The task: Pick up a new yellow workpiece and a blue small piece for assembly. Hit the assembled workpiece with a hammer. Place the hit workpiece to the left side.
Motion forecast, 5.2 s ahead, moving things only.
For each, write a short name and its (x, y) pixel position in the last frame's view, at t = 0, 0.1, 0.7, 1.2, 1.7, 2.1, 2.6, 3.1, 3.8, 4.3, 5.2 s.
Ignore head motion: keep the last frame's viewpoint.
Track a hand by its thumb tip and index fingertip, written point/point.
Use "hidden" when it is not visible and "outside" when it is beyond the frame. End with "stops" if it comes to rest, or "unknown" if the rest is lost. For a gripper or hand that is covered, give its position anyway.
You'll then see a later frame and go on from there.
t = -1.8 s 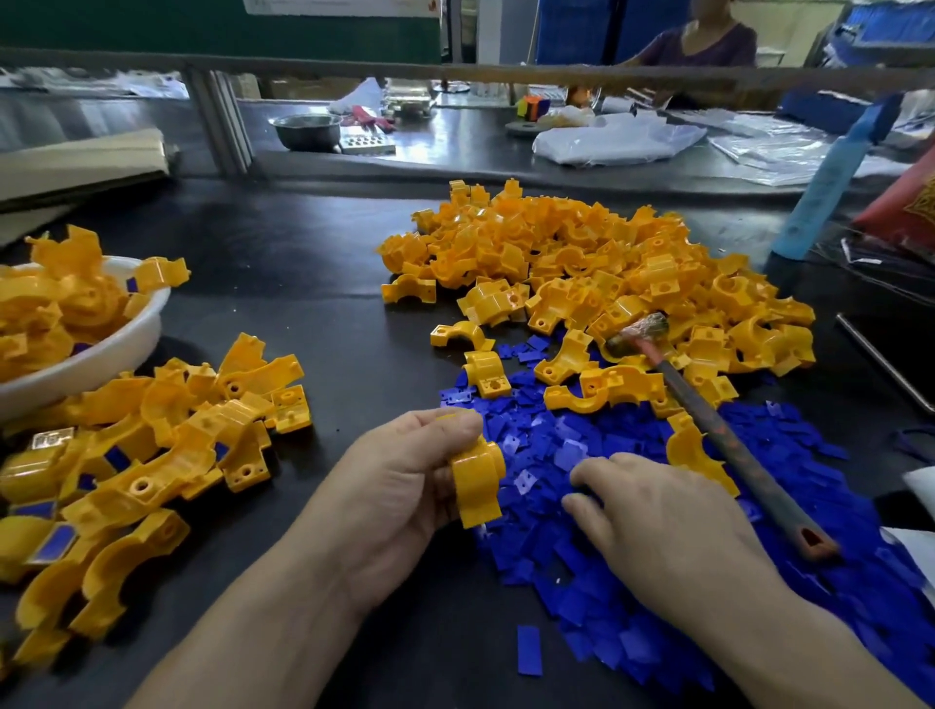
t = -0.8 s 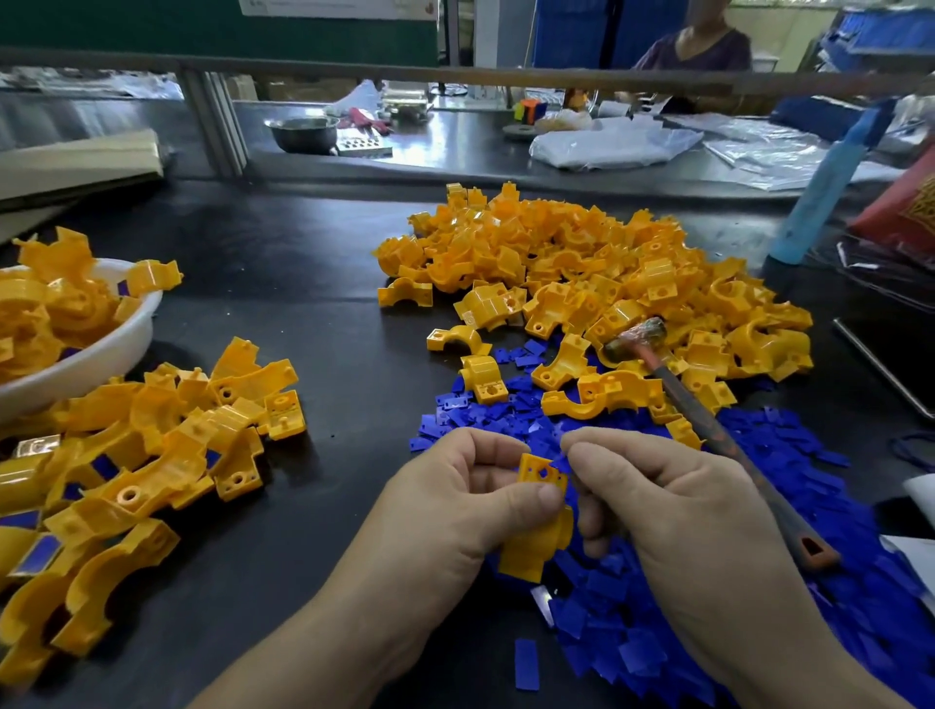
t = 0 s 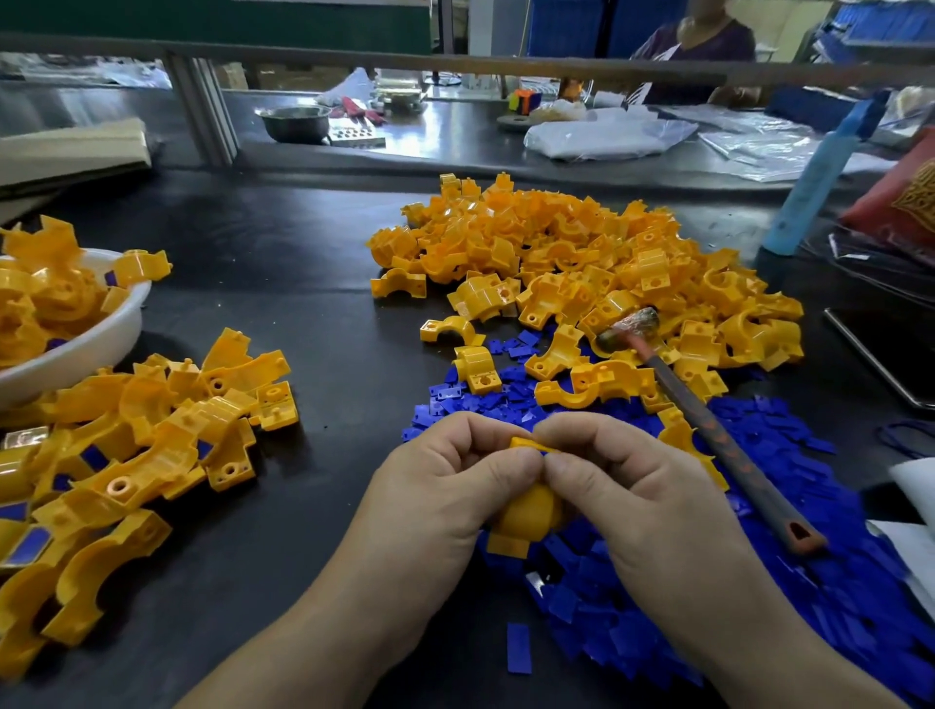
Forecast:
hammer with gray and orange handle: (704, 421) (704, 421) (704, 421) (702, 423) (628, 380) (522, 447) (499, 493) (480, 479) (708, 375) (711, 424) (711, 424)
yellow plastic clamp: (526, 504) (530, 507) (422, 473) (358, 448) (377, 452) (376, 447) (377, 445) (379, 446) (214, 321) hidden hidden
yellow plastic clamp: (684, 441) (684, 441) (684, 441) (684, 441) (684, 441) (684, 441) (684, 441) (684, 441) (684, 441) (663, 453) (538, 415)
small blue plastic tab: (490, 442) (484, 441) (448, 437) (382, 431) (393, 434) (392, 434) (388, 433) (393, 433) hidden hidden hidden
left hand: (535, 463)/(537, 444) (541, 454)/(537, 444) (445, 413)/(452, 422) (410, 451)/(351, 419) (414, 468)/(367, 420) (403, 449)/(369, 418) (405, 445)/(369, 417) (404, 446)/(366, 419) (187, 301)/(252, 318) (149, 330)/(255, 317) (528, 440)/(530, 437)
right hand: (556, 465)/(522, 434) (560, 466)/(527, 432) (637, 412)/(659, 357) (692, 439)/(696, 435) (614, 430)/(611, 394) (542, 491)/(520, 430) (513, 515)/(489, 442) (496, 496)/(480, 418) (704, 407)/(717, 357) (614, 447)/(631, 385) (606, 420)/(589, 408)

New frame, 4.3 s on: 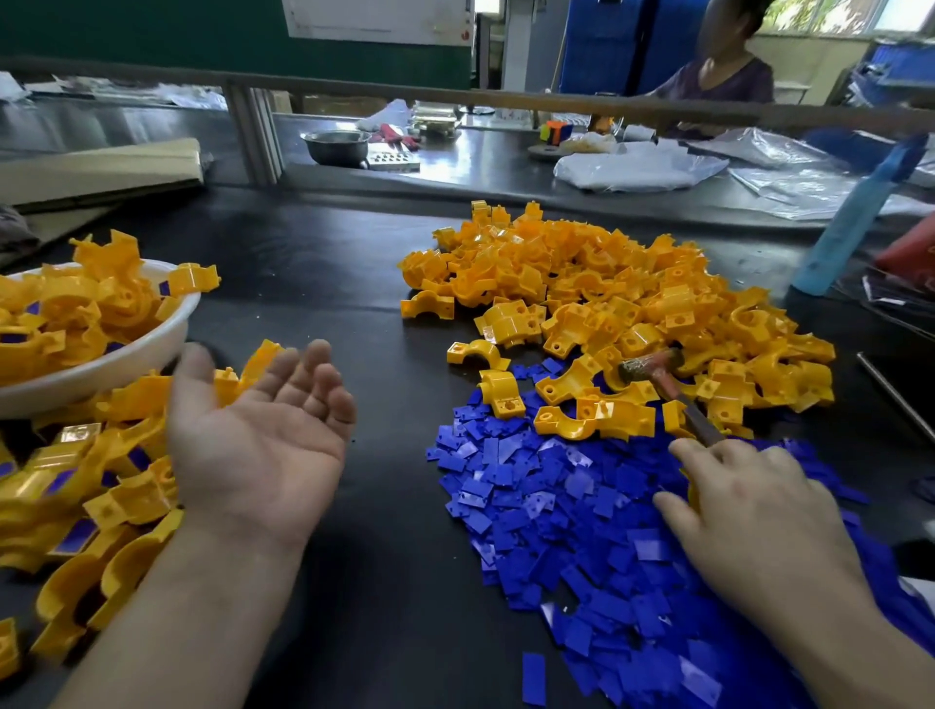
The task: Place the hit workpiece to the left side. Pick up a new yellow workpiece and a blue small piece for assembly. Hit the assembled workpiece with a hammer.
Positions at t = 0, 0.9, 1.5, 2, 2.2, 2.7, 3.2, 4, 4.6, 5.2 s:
hammer with gray and orange handle: (707, 434) (707, 434) (707, 434) (707, 434) (707, 434) (707, 434) (707, 434) (707, 434) (724, 462) (591, 452)
yellow plastic clamp: (692, 494) (595, 461) (516, 482) (527, 495) (522, 497) (575, 526) (623, 537) (608, 548) (403, 477) (399, 463)
small blue plastic tab: hidden hidden hidden hidden hidden (568, 479) (567, 479) (551, 483) (418, 466) (421, 450)
left hand: (206, 342)/(299, 334) (556, 470)/(557, 467) (505, 455)/(512, 427) (526, 463)/(513, 433) (518, 464)/(510, 436) (573, 505)/(541, 465) (557, 497)/(567, 480) (554, 480)/(569, 485) (433, 478)/(382, 433) (424, 460)/(400, 441)
right hand: (636, 482)/(656, 420) (632, 456)/(616, 443) (583, 495)/(584, 485) (561, 502)/(572, 462) (552, 497)/(561, 499) (580, 480)/(566, 489) (586, 490)/(566, 453) (574, 486)/(554, 482) (730, 466)/(743, 445) (600, 487)/(588, 441)

